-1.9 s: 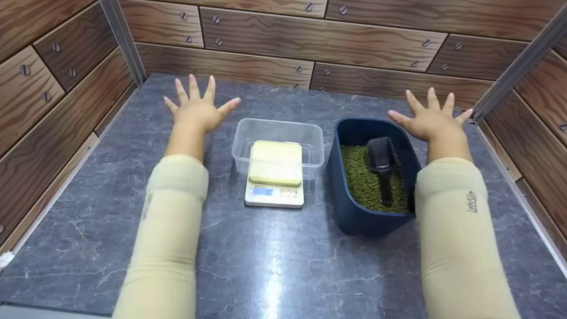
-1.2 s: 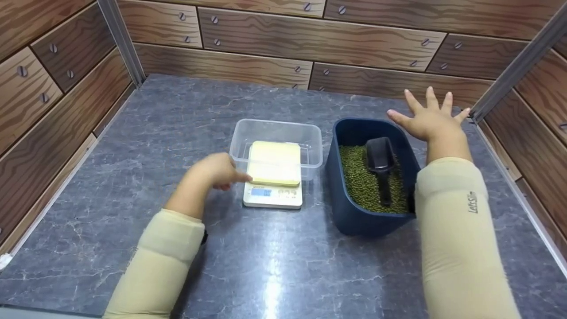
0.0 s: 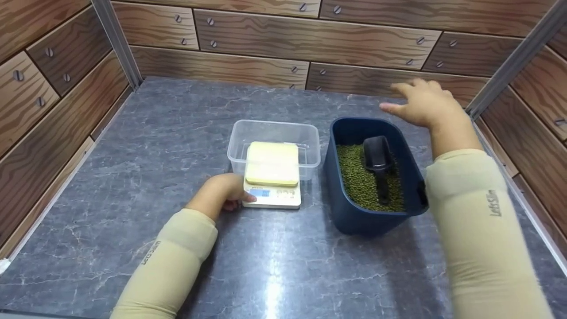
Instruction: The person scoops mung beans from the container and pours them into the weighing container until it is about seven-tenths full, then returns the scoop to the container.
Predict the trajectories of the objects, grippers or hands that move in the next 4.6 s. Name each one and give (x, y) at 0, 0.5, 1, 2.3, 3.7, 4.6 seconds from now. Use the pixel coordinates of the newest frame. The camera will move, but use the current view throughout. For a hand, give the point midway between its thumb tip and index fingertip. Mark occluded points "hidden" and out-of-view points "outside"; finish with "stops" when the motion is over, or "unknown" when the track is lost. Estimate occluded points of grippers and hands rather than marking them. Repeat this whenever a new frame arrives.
black plastic scoop: (378, 162) (378, 162) (376, 157) (356, 149) (360, 185) (366, 173)
right hand: (390, 101) (381, 177) (379, 192) (375, 143) (370, 178) (380, 166)

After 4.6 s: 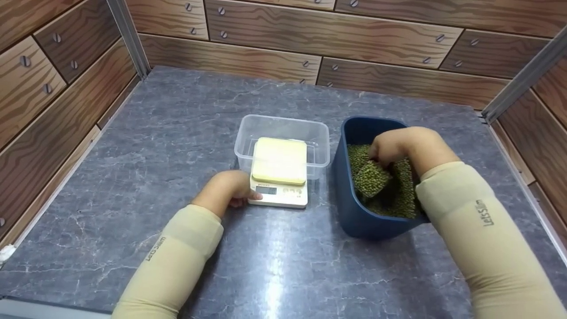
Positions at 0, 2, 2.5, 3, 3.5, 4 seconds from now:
black plastic scoop: (377, 175) hidden (343, 131) (328, 134) (317, 136) (325, 126)

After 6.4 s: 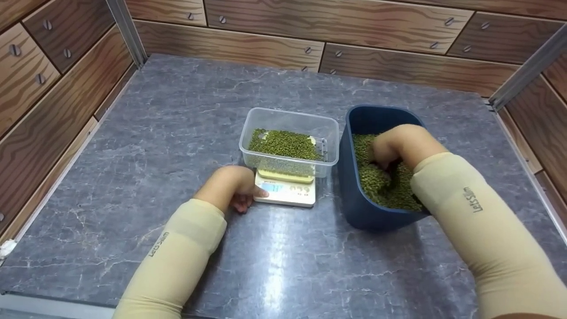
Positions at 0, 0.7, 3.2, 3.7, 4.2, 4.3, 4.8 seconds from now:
black plastic scoop: hidden (383, 167) hidden (332, 124) (316, 124) (317, 126) (367, 111)

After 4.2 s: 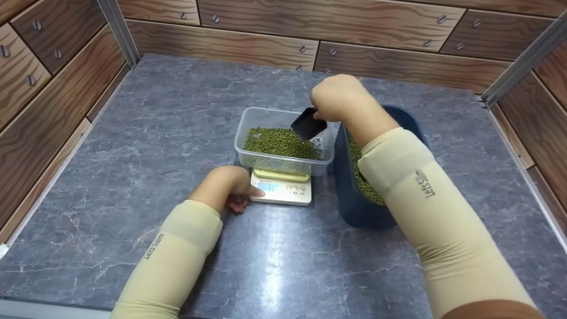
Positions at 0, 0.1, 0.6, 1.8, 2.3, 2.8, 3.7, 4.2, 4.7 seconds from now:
black plastic scoop: (311, 123) (312, 125) (361, 109) (378, 153) (376, 165) (373, 176) (380, 162) (386, 149) (391, 143)
right hand: (327, 121) (329, 123) (382, 113) (390, 150) unknown

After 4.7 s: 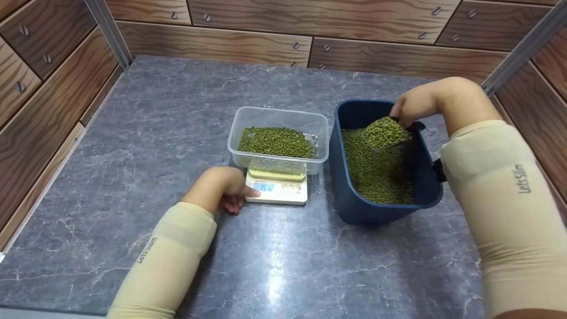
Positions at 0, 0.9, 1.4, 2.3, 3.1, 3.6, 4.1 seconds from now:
black plastic scoop: (386, 139) (395, 127) (370, 118) (319, 118) (309, 118) (363, 112) (378, 162)

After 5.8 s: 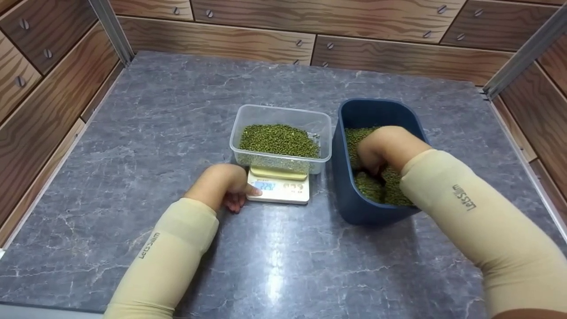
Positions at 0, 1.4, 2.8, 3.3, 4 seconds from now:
black plastic scoop: (370, 183) (381, 157) (397, 128) (371, 119) (318, 115)
right hand: (386, 176) (402, 150) (417, 131) (390, 124) (347, 121)

